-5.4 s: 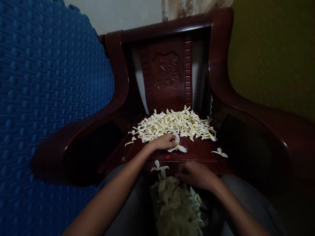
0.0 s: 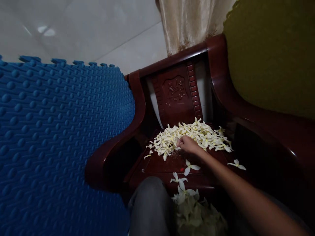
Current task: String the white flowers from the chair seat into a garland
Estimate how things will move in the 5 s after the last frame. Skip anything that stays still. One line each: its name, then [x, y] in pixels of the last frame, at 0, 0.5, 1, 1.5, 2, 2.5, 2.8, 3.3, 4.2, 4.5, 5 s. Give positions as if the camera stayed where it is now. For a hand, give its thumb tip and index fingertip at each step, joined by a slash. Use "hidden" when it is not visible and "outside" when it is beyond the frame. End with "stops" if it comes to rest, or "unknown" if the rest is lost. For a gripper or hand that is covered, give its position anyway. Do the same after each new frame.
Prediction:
white flower with yellow stem: hidden [178, 121] [178, 141] [177, 141] [176, 140] [180, 137] [176, 135] [166, 132] hidden hidden hidden
thread with strung white flowers: hidden [198, 151] [194, 151] [191, 151] [191, 152] [192, 151] [192, 152] [191, 152] [187, 151] stops
right hand: [178, 145]/[178, 147] [183, 133]/[183, 138] [177, 141]/[179, 144] [178, 141]/[179, 144] [177, 142]/[177, 143] [181, 135]/[182, 140] [183, 137]/[184, 142] [186, 138]/[186, 142] [180, 136]/[181, 136] [178, 138]/[180, 137] [179, 139]/[179, 139]

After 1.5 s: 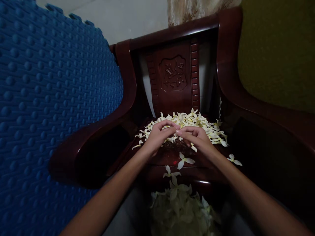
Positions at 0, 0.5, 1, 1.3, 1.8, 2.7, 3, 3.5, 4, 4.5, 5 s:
white flower with yellow stem: [176, 133] [176, 132] [181, 128] [175, 125] [162, 121] hidden hidden hidden hidden hidden hidden
thread with strung white flowers: [193, 147] [193, 147] [194, 146] [194, 147] [192, 147] [188, 146] [189, 146] [188, 145] [187, 144] [186, 144] [176, 137]
left hand: [180, 129]/[177, 128] [179, 127]/[177, 128] [185, 131]/[180, 127] [174, 122]/[176, 125] [157, 112]/[158, 122] [174, 123]/[172, 126] [178, 132]/[180, 133] [178, 130]/[180, 131] [178, 131]/[181, 131] [180, 129]/[181, 130] [177, 127]/[175, 133]
right hand: [178, 133]/[178, 137] [176, 134]/[175, 136] [183, 126]/[182, 132] [184, 129]/[185, 134] [187, 130]/[187, 135] [182, 127]/[182, 127] [179, 130]/[179, 129] [180, 131]/[178, 131] [180, 133]/[179, 133] [181, 131]/[180, 132] [177, 135]/[176, 135]

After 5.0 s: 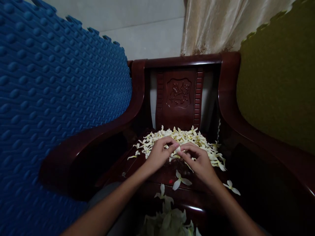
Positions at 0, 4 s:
white three-petal flower: [181, 180] [180, 159]
thread with strung white flowers: [178, 155] [188, 167]
left hand: [181, 144]/[178, 150] [186, 149]/[183, 147]

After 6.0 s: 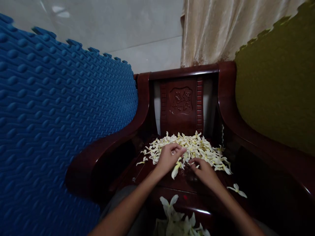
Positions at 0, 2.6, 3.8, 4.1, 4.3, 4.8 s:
white three-petal flower: [177, 168] [177, 174] [175, 163] [184, 164] [187, 159] [183, 158]
thread with strung white flowers: [188, 163] [185, 171] [197, 172] [201, 173] [201, 170] [191, 158]
left hand: [186, 149]/[185, 153] [192, 158]/[185, 159] [180, 141]/[180, 146] [188, 145]/[188, 148] [188, 146]/[187, 143] [188, 151]/[187, 149]

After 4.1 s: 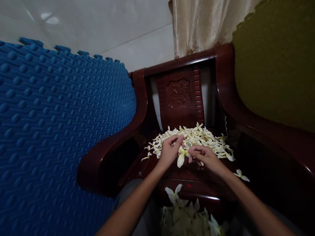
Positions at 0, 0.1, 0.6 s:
thread with strung white flowers: [199, 162] [199, 159] [189, 149]

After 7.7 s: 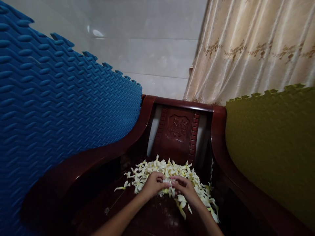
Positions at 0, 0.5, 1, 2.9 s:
left hand: [172, 185]/[165, 185] [175, 188]/[167, 187] [167, 171]/[166, 177] [171, 181]/[169, 186]
right hand: [172, 182]/[170, 179] [172, 183]/[171, 183] [179, 177]/[178, 178] [181, 176]/[180, 180]

